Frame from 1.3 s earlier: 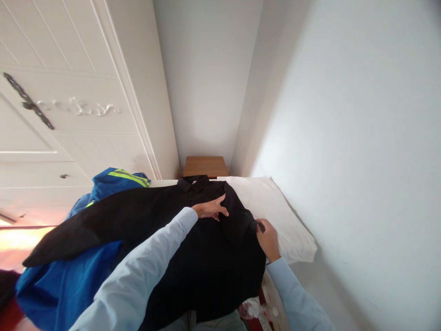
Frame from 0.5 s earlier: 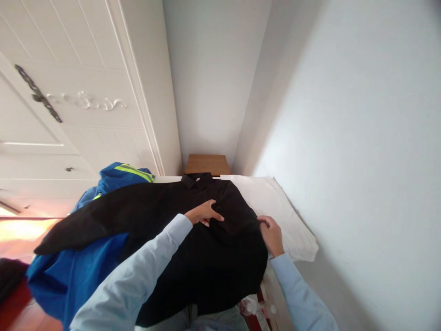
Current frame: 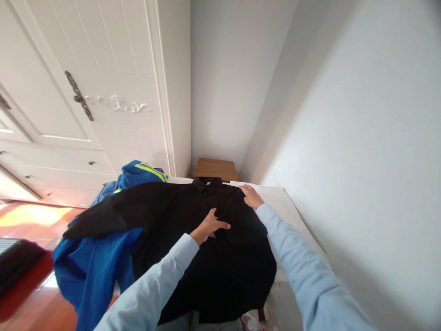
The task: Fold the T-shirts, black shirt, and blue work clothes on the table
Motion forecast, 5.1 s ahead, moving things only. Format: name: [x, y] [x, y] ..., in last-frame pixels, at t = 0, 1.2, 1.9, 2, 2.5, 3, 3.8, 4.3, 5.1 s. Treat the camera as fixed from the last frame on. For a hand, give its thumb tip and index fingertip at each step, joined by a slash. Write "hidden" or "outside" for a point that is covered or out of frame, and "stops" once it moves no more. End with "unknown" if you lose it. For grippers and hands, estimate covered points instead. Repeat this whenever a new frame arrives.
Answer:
black long-sleeved shirt: [207, 250] [197, 237] [201, 243] [193, 245] [201, 238] [195, 241] [203, 249] [199, 242] [202, 240]
left hand: [231, 226]/[218, 209] [226, 221]/[221, 208] [182, 224]/[178, 211] [143, 220]/[135, 209] [69, 219]/[74, 234] [110, 197]/[113, 199] [171, 240]/[172, 217] [141, 228]/[148, 218] [192, 238]/[193, 223]
right hand: [246, 197]/[238, 189] [245, 209]/[241, 200] [220, 228]/[217, 211] [212, 226]/[208, 213] [210, 250]/[206, 240] [204, 271]/[197, 266] [199, 237]/[192, 236] [179, 192]/[172, 187] [184, 209]/[177, 208]

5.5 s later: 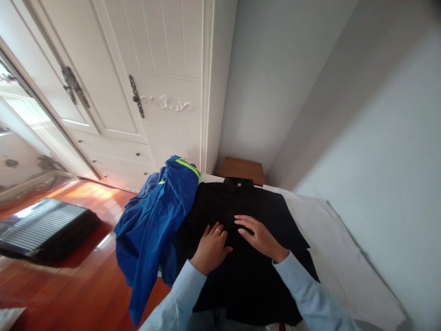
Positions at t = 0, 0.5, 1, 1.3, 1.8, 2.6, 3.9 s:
black long-sleeved shirt: [241, 250] [243, 250] [243, 257] [244, 264] [244, 304] [252, 300] [254, 218]
left hand: [229, 248]/[229, 236] [210, 263]/[214, 259] [173, 287]/[173, 277] [180, 294]/[178, 297] [168, 306]/[168, 298] [167, 329]/[164, 325] [191, 167]/[195, 166]
right hand: [240, 231]/[233, 224] [255, 323]/[250, 311] [290, 311]/[289, 303] [292, 314]/[290, 316] outside outside [314, 179]/[310, 182]

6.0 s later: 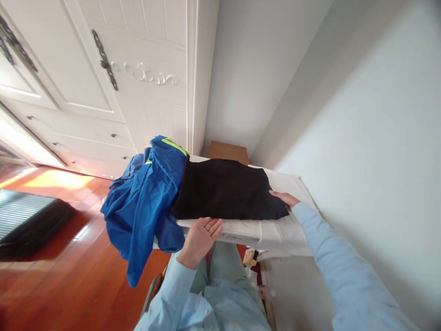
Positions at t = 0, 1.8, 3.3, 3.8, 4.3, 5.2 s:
black long-sleeved shirt: [227, 191] [240, 201] [298, 210] [284, 220] [295, 215] [291, 215]
left hand: [208, 218]/[211, 217] [193, 191]/[189, 185] [268, 146]/[267, 146] [253, 155]/[252, 157] [281, 189]/[281, 181] [268, 217]/[264, 202]
right hand: [267, 192]/[271, 199] [272, 181]/[273, 179] [327, 252]/[325, 247] unknown

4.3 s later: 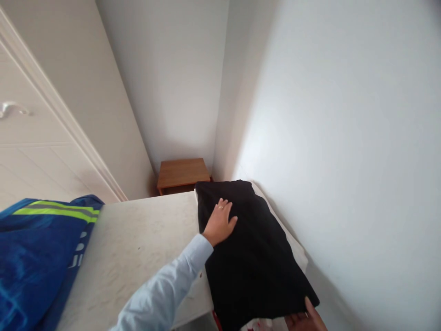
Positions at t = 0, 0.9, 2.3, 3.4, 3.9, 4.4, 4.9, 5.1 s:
black long-sleeved shirt: [252, 250] [249, 253] [244, 250] [236, 238] [237, 244] [236, 255] [241, 251] [241, 251]
left hand: [233, 215]/[231, 202] [227, 260]/[219, 238] [226, 262]/[220, 240] [245, 302]/[238, 263] [243, 307]/[238, 262] [241, 305]/[238, 261] [240, 297]/[238, 260] [240, 301]/[238, 260]

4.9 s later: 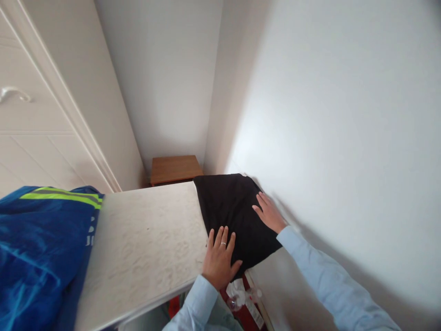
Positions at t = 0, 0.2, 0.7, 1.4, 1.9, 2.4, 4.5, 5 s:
blue work shirt with reflective stripes: [43, 253] [43, 253] [43, 253] [33, 309] [61, 320] [137, 291] [174, 256] [164, 264]
left hand: [238, 260]/[235, 233] [238, 263]/[235, 233] [236, 274]/[237, 240] [14, 295]/outside outside outside outside [39, 261]/[17, 263]
right hand: [253, 207]/[256, 197] [252, 211]/[253, 203] [268, 239]/[271, 228] [190, 278]/[194, 270] [152, 301]/[147, 314] [186, 269]/[186, 257] [219, 185]/[219, 189] [216, 205]/[218, 200]

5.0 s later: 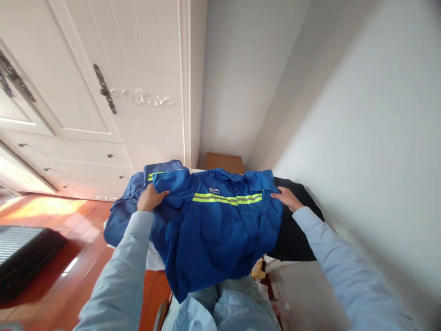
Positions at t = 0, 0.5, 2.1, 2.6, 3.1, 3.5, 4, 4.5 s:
blue work shirt with reflective stripes: [220, 225] [220, 224] [219, 228] [226, 247] [231, 237] [233, 245] [230, 256] [225, 256]
right hand: [269, 195]/[271, 192] [283, 197]/[285, 197] [252, 274]/[254, 263] [297, 302]/[288, 300] unknown

